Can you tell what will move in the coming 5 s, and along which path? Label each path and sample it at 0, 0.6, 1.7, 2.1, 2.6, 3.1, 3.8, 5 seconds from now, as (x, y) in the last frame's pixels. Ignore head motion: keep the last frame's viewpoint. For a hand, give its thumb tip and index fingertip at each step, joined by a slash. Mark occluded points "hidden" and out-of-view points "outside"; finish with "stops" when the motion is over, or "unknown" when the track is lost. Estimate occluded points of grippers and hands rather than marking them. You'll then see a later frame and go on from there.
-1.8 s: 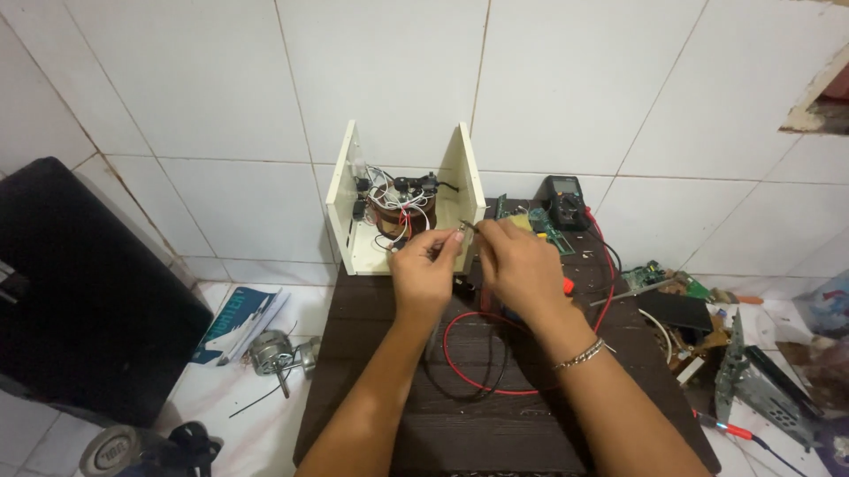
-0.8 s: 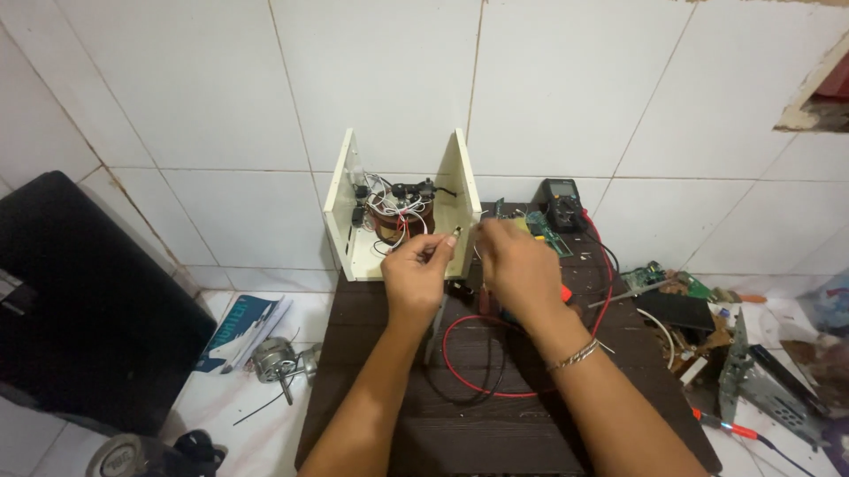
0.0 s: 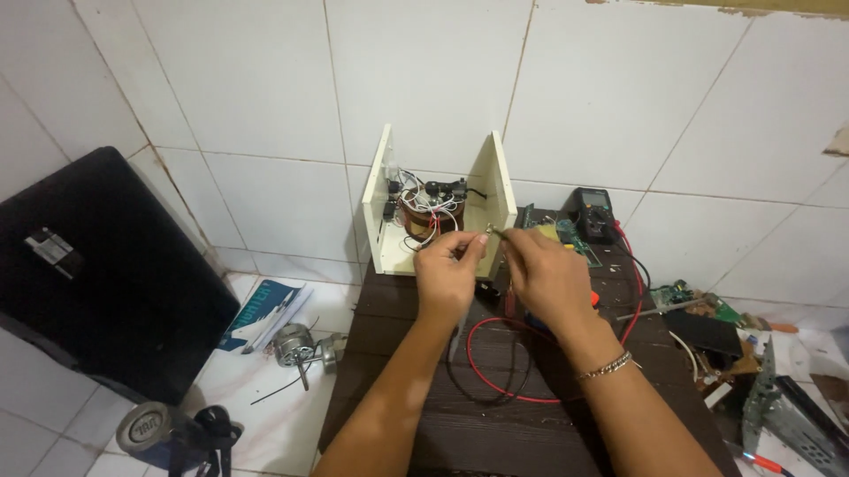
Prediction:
small metal contact strip: (487, 232) (489, 232) (489, 233) (486, 232) (492, 232) (501, 240) (503, 239) (486, 238)
left hand: (485, 239)/(489, 245) (485, 239)/(489, 247) (485, 237)/(490, 246) (476, 233)/(487, 243) (486, 237)/(495, 247) (500, 251)/(502, 249) (499, 248)/(498, 245) (482, 244)/(482, 247)
right hand: (506, 247)/(506, 237) (508, 240)/(509, 233) (501, 247)/(504, 238) (508, 243)/(512, 239) (510, 243)/(513, 238) (507, 244)/(511, 225) (511, 241)/(514, 228) (496, 255)/(509, 263)

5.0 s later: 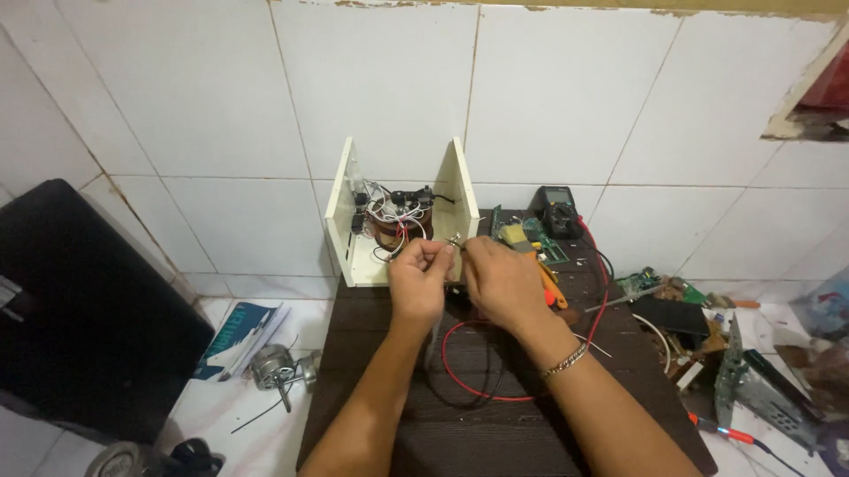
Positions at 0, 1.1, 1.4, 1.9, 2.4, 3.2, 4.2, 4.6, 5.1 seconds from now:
orange utility knife: (504, 272) (508, 270) (514, 262) (531, 256) (551, 262) (570, 274) stops
small metal contact strip: (454, 242) (462, 238) (460, 237) (463, 237) (450, 238) (465, 245) (477, 254) stops
small black switch housing: (458, 298) (458, 298) (458, 298) (458, 298) (458, 298) (458, 298) (459, 293) (458, 264) (461, 261)
left hand: (450, 249)/(450, 252) (464, 247)/(457, 231) (459, 246)/(456, 234) (458, 248)/(460, 236) (448, 245)/(448, 237) (460, 250)/(459, 250) (459, 304)/(457, 288) (461, 276)/(457, 260) (463, 270)/(460, 257)
right hand: (463, 259)/(476, 266) (472, 253)/(471, 242) (484, 243)/(482, 233) (480, 245)/(477, 241) (515, 243)/(523, 237) (477, 261)/(469, 242) (483, 256)/(483, 248) stops

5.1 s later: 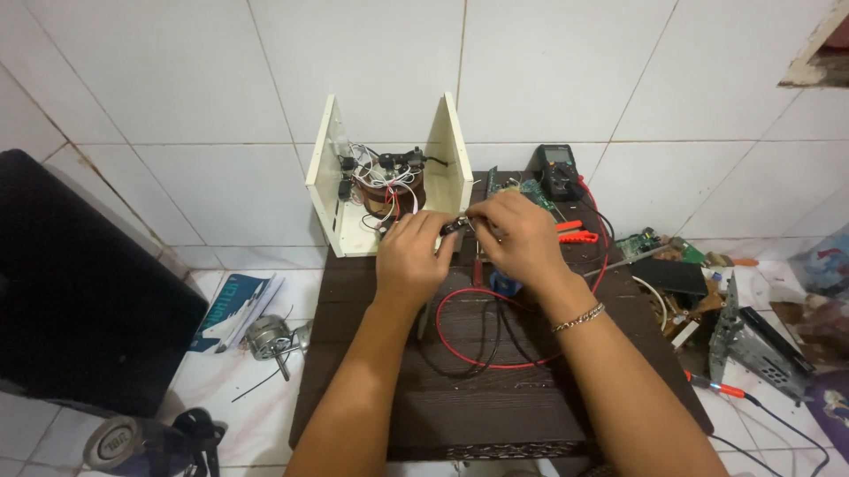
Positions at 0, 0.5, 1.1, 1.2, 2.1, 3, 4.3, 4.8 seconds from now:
small metal contact strip: (466, 217) (464, 216) hidden hidden hidden (466, 205) (429, 207) (442, 209)
small black switch housing: (452, 225) (452, 221) (452, 217) (452, 217) (452, 211) (454, 212) (422, 217) (432, 216)
left hand: (456, 235)/(453, 222) (454, 233)/(447, 224) (453, 226)/(445, 225) (451, 226)/(446, 224) (454, 223)/(448, 220) (458, 220)/(446, 211) (433, 218)/(417, 217) (443, 220)/(428, 214)
right hand: (478, 218)/(470, 213) (475, 221)/(468, 218) (475, 219)/(466, 214) (475, 220)/(465, 214) (472, 212)/(464, 206) (478, 199)/(467, 199) (513, 225)/(510, 221) (483, 211)/(483, 208)

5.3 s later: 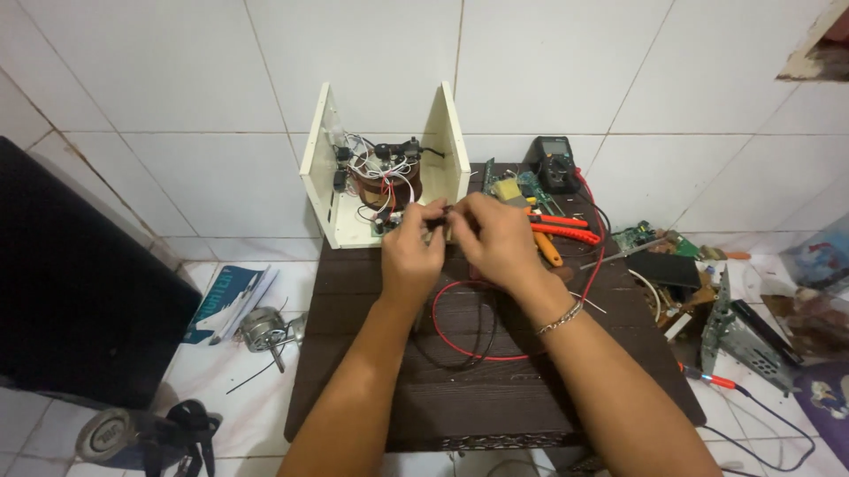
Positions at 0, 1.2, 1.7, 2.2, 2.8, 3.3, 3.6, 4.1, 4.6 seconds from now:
orange utility knife: (564, 232) (564, 232) (564, 232) (564, 232) (573, 226) (498, 227) (512, 219) (495, 225) (488, 228)
small metal contact strip: hidden (488, 185) (446, 204) (450, 211) (439, 203) (408, 199) (421, 199) (370, 207) (455, 208)
small black switch housing: (439, 217) hidden (449, 264) stops
left hand: (442, 226)/(441, 217) (464, 250)/(440, 240) (451, 212)/(443, 199) (455, 218)/(449, 205) (441, 216)/(428, 198) (410, 208)/(403, 194) (421, 209)/(418, 197) (375, 212)/(367, 208) (459, 214)/(455, 206)
right hand: (454, 219)/(456, 217) (504, 182)/(496, 184) (459, 213)/(451, 210) (516, 219)/(522, 218) (519, 208)/(530, 192) (450, 211)/(456, 195) (456, 208)/(457, 192) (463, 211)/(465, 194) (473, 194)/(476, 182)

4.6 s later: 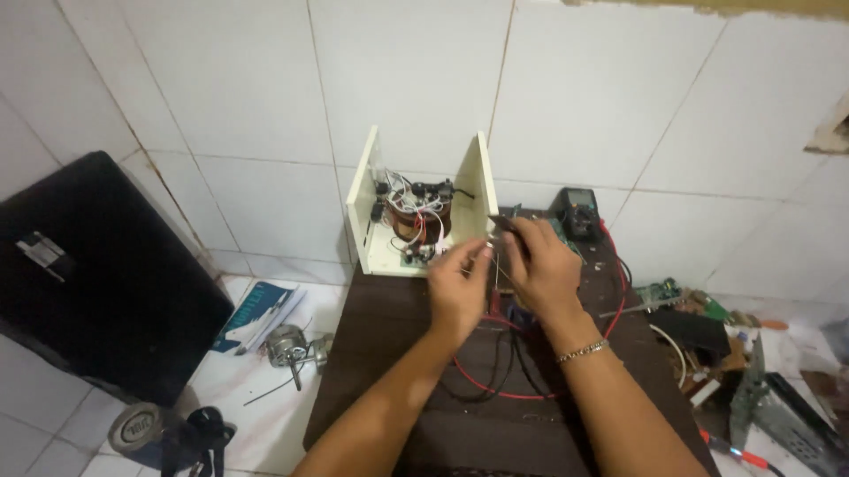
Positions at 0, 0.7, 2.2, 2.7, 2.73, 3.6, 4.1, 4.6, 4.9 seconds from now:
orange utility knife: (533, 252) (579, 258) (581, 263) (590, 259) (590, 259) (579, 262) (540, 267) (524, 273) (538, 268)
left hand: (491, 251)/(488, 244) (467, 243)/(477, 247) (473, 247)/(476, 253) (470, 247)/(478, 256) (469, 247)/(478, 256) (470, 243)/(475, 253) stops
right hand: (506, 234)/(509, 223) (497, 243)/(501, 235) (498, 243)/(503, 239) (498, 240)/(505, 235) (498, 239)/(504, 235) (489, 244)/(494, 237) (492, 244)/(496, 237) (487, 245)/(491, 240) (500, 238)/(503, 235)

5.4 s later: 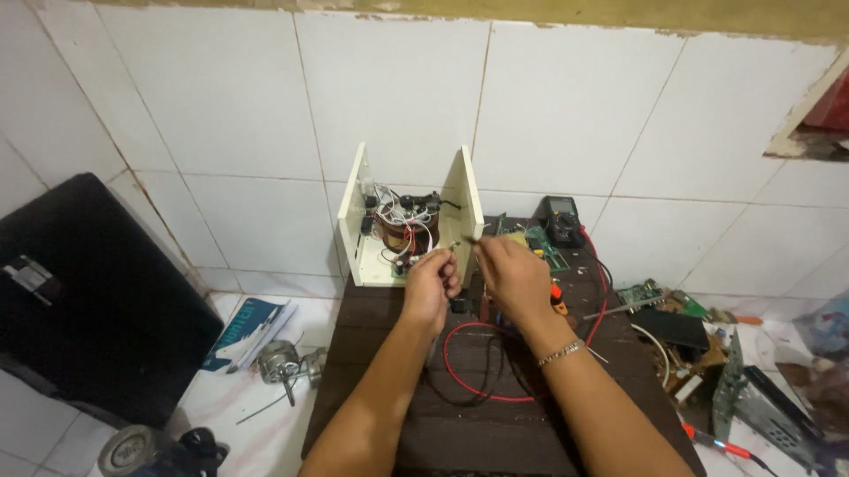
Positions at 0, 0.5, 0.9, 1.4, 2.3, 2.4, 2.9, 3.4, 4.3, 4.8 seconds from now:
orange utility knife: (513, 266) (522, 263) (518, 269) (523, 270) (518, 271) (515, 273) (516, 274) (519, 271) (519, 279) (530, 274)
small metal contact strip: (455, 245) (460, 244) (464, 253) (459, 250) (459, 253) (459, 258) (461, 255) (465, 256) stops
left hand: (448, 251)/(453, 258) (453, 250)/(460, 257) (461, 258)/(459, 259) (454, 261)/(453, 268) (454, 263)/(454, 272) (454, 263)/(454, 272) (460, 262)/(456, 269) (463, 262)/(463, 267) (472, 265)/(471, 246) (460, 251)/(464, 235)
right hand: (477, 247)/(481, 244) (489, 238)/(495, 235) (480, 254)/(484, 248) (481, 254)/(484, 246) (479, 256)/(480, 246) (475, 260)/(475, 253) (477, 261)/(480, 254) (480, 254)/(483, 242) (484, 270)/(479, 253) (496, 246)/(503, 232)

